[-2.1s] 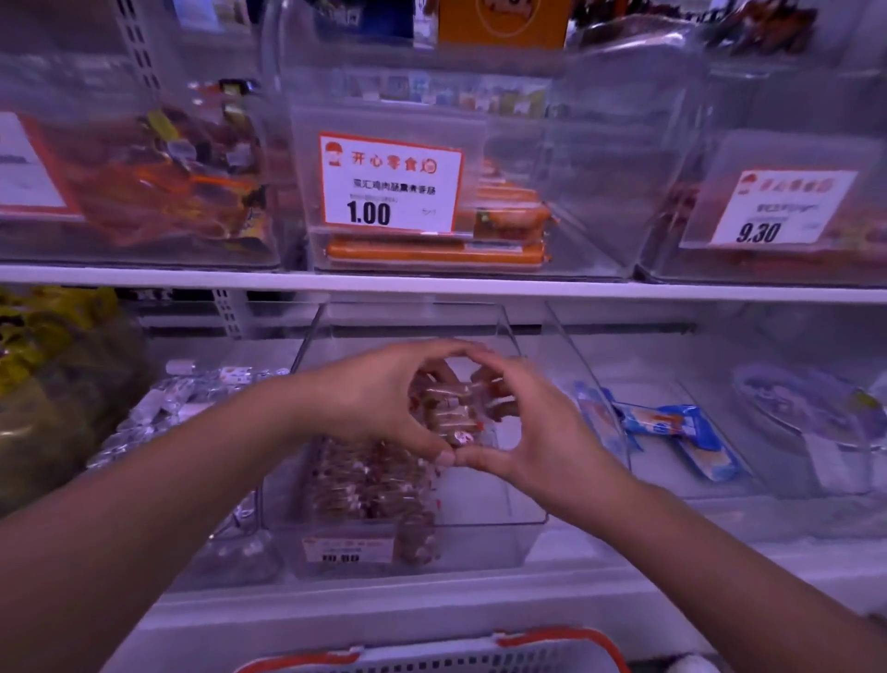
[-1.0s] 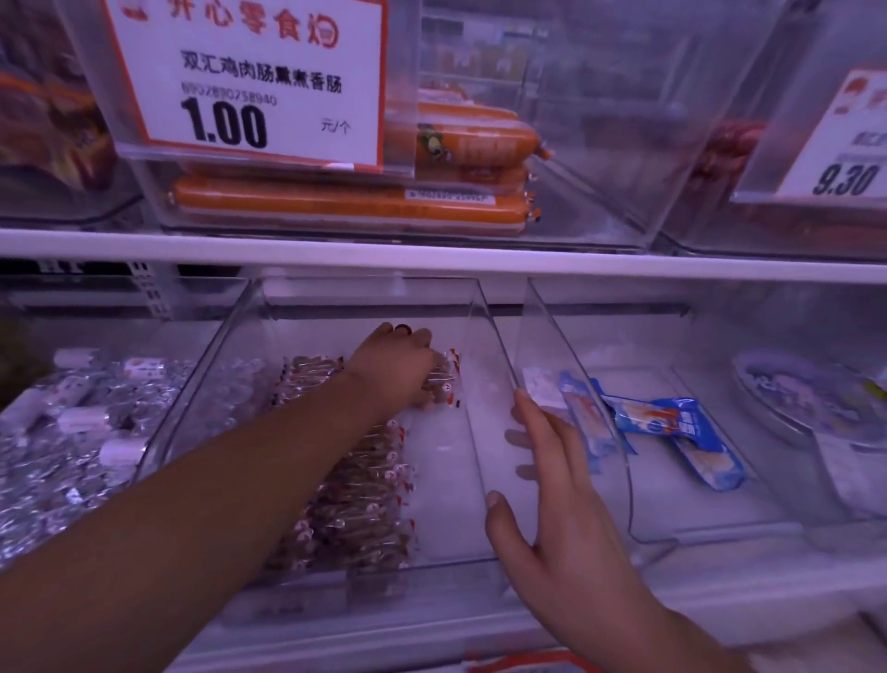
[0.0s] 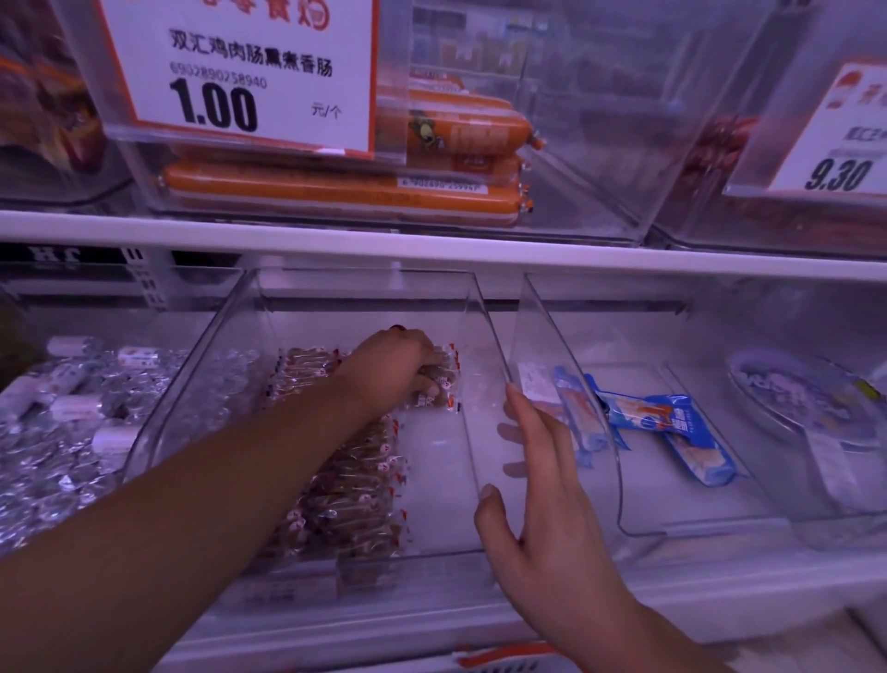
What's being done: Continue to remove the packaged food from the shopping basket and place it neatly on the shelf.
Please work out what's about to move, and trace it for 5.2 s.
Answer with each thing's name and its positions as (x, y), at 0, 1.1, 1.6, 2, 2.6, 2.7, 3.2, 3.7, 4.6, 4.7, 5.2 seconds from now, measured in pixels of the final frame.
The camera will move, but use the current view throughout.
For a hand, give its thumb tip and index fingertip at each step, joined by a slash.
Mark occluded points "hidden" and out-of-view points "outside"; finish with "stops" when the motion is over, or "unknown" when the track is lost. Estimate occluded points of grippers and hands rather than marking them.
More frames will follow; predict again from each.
left hand: (438, 388)/(436, 366) outside outside outside outside outside outside outside outside outside (338, 657)/(356, 594)
right hand: (486, 487)/(507, 383) outside outside outside outside outside outside outside outside outside (398, 623)/(339, 649)

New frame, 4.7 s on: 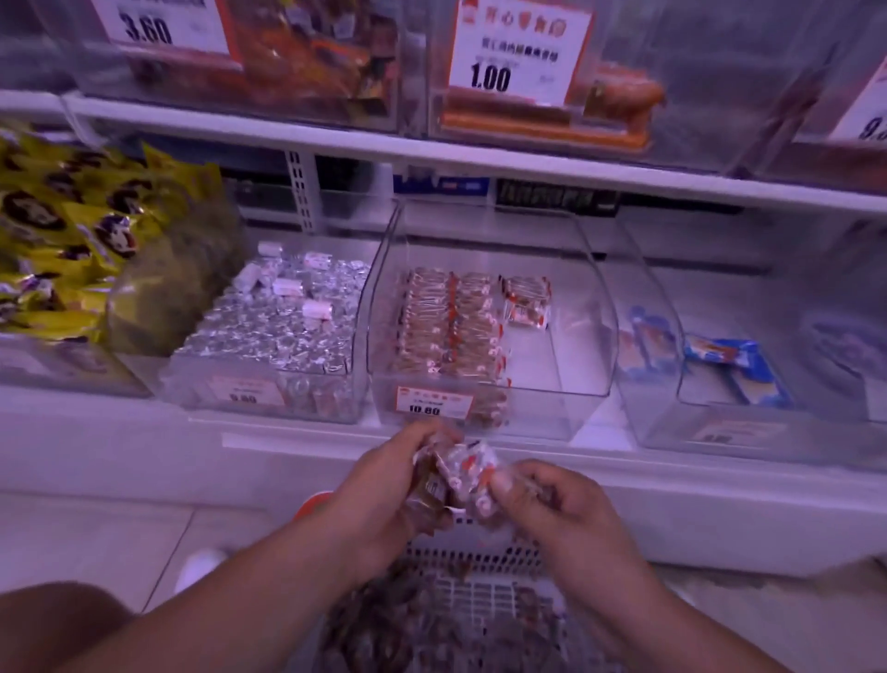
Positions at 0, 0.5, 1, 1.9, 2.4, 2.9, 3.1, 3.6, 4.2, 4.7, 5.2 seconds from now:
bunch of clear-wrapped brown snacks: (457, 480) (488, 460) (477, 456) (488, 394) (546, 289) (539, 304) (539, 304) (537, 316) stops
left hand: (461, 431)/(468, 443) (486, 425)/(490, 405) (511, 456)/(489, 398) (503, 414)/(483, 332) (530, 325)/(550, 283) (527, 327)/(541, 312) (525, 326)/(547, 290) (524, 334)/(534, 317) (534, 340)/(536, 314) (534, 335)/(545, 285) (542, 335)/(535, 280)
right hand: (484, 480)/(485, 504) (512, 432)/(480, 431) (491, 445)/(448, 440) (492, 433)/(501, 352) (627, 321)/(657, 268) (644, 328)/(660, 283) (639, 335)/(655, 287) (618, 341)/(631, 295) (615, 347)/(624, 299) (604, 348)/(609, 303) (598, 352)/(606, 303)

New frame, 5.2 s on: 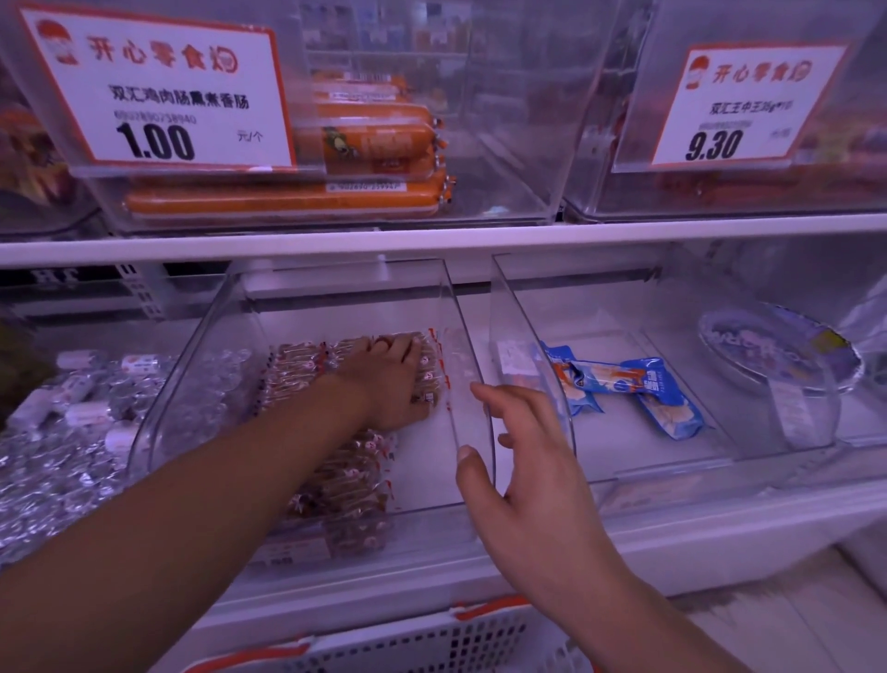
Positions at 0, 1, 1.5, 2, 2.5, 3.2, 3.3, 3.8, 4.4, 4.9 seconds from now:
bunch of clear-wrapped brown snacks: hidden hidden hidden outside outside outside outside outside outside (341, 662)
left hand: (435, 399)/(420, 333) (379, 644)/(408, 626) outside outside outside outside outside outside/(342, 660) (316, 665)/(342, 621) outside/(320, 577)
right hand: (464, 450)/(466, 380) (515, 652)/(496, 636) outside outside outside outside outside (372, 650)/(361, 643) outside/(314, 658) (336, 668)/(310, 648)

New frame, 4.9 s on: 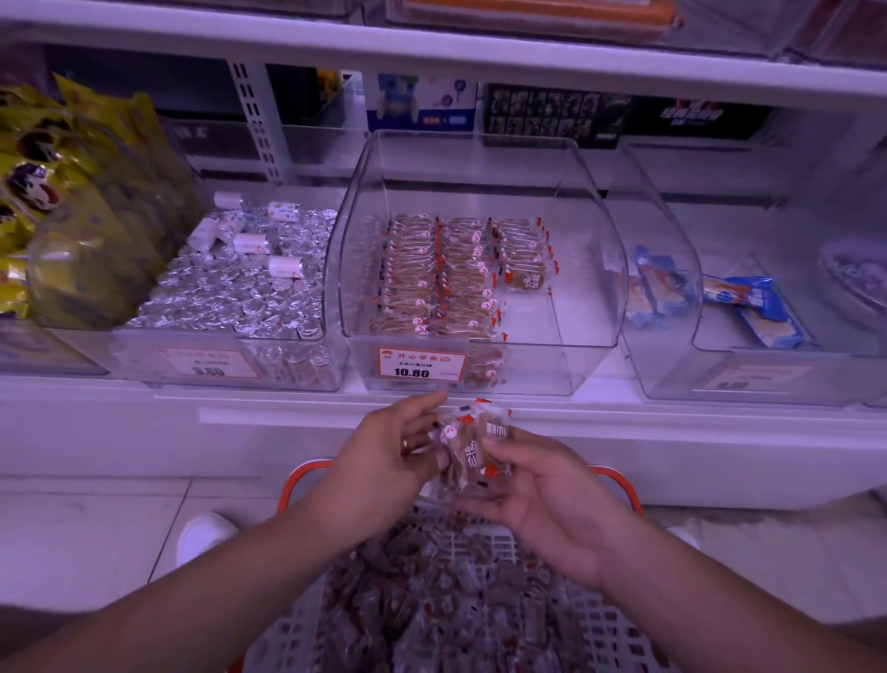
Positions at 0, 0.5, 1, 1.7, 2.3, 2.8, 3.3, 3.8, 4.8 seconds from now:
bunch of clear-wrapped brown snacks: (468, 450) (466, 432) (466, 456) (457, 425) (501, 255) (542, 274) (531, 294) (535, 293) (532, 301)
left hand: (447, 458)/(447, 394) (407, 427)/(422, 423) (439, 426)/(476, 429) (453, 384)/(486, 420) (510, 314)/(503, 266) (533, 297)/(539, 270) (529, 310)/(522, 245) (540, 309)/(530, 245) outside/(451, 648)
right hand: (474, 445)/(446, 435) (497, 422)/(474, 405) (476, 437)/(436, 432) unknown

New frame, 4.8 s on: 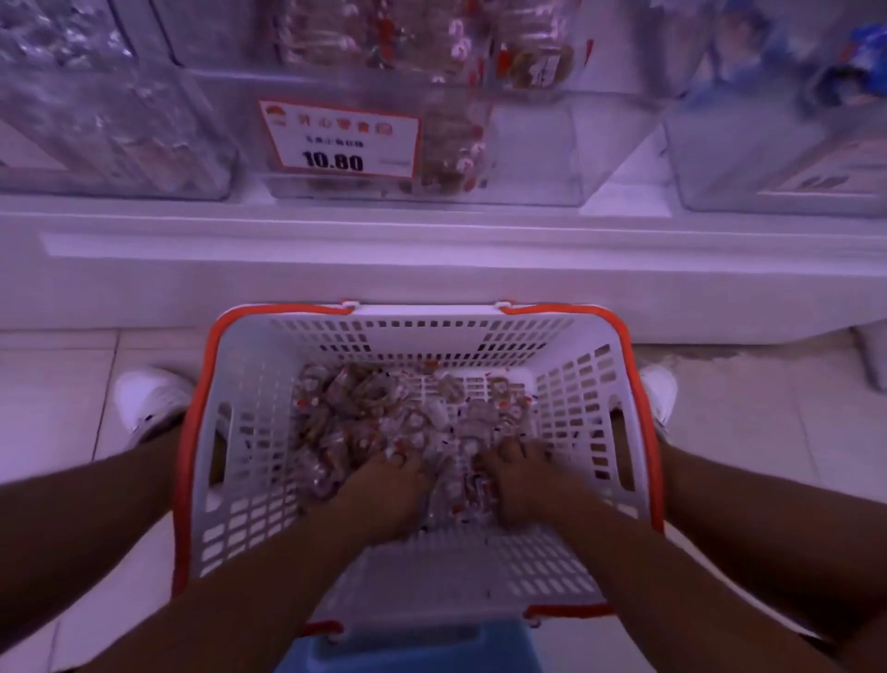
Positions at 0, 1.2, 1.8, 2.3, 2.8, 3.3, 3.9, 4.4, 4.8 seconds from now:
bunch of clear-wrapped brown snacks: hidden (395, 473) (422, 401) (397, 292) (392, 291) (381, 277) (360, 280) (357, 259) (362, 273)
left hand: (408, 506)/(420, 476) (373, 468)/(374, 436) (394, 398)/(396, 397) (437, 274)/(429, 218) (423, 212)/(427, 243) (398, 249)/(389, 211) (386, 194)/(401, 238) (365, 178)/(392, 183) (357, 179)/(404, 222)
right hand: (492, 498)/(492, 444) (427, 486)/(422, 437) (433, 409)/(420, 388) (420, 327)/(415, 303) (408, 281)/(405, 253) (470, 234)/(438, 238) (483, 239)/(457, 200) (408, 272)/(383, 205) (437, 256)/(421, 183)

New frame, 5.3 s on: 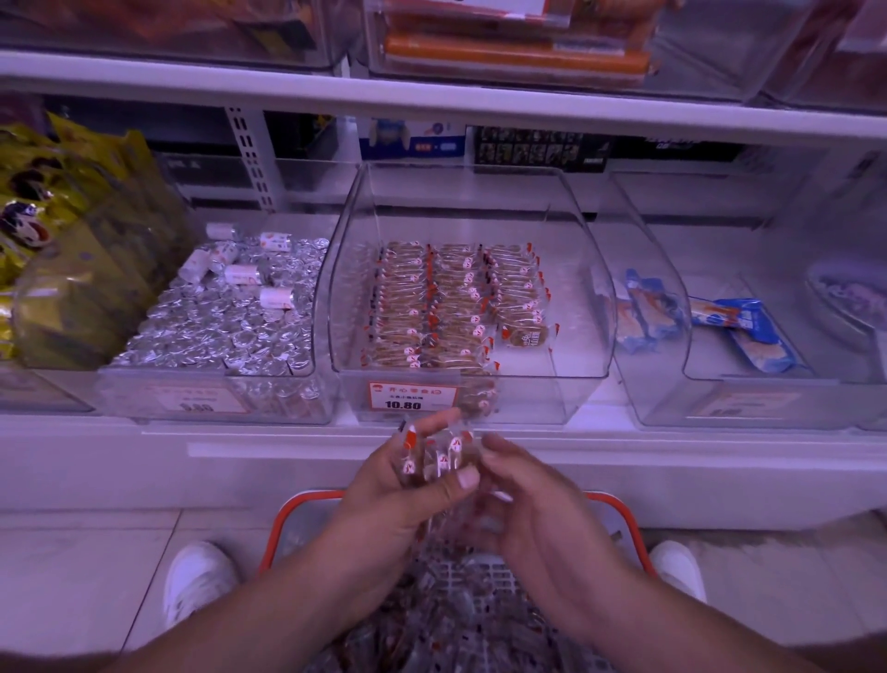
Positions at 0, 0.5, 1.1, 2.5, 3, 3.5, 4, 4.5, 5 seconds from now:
bunch of clear-wrapped brown snacks: (441, 469) (454, 473) (443, 483) (534, 341) (526, 349) stops
left hand: (481, 486)/(466, 420) (465, 457)/(451, 371) (432, 421)/(455, 421) (518, 368)/(549, 325) (529, 360)/(538, 306) (531, 369)/(528, 302) (527, 403)/(547, 396) (417, 647)/(427, 605) (438, 623)/(436, 578)
right hand: (471, 464)/(452, 436) (474, 463)/(416, 455) (448, 470)/(407, 483) (666, 331)/(671, 292) (656, 330)/(662, 288) (649, 341)/(648, 298) (636, 429)/(625, 423) (531, 655)/(523, 590) (522, 663)/(519, 616)

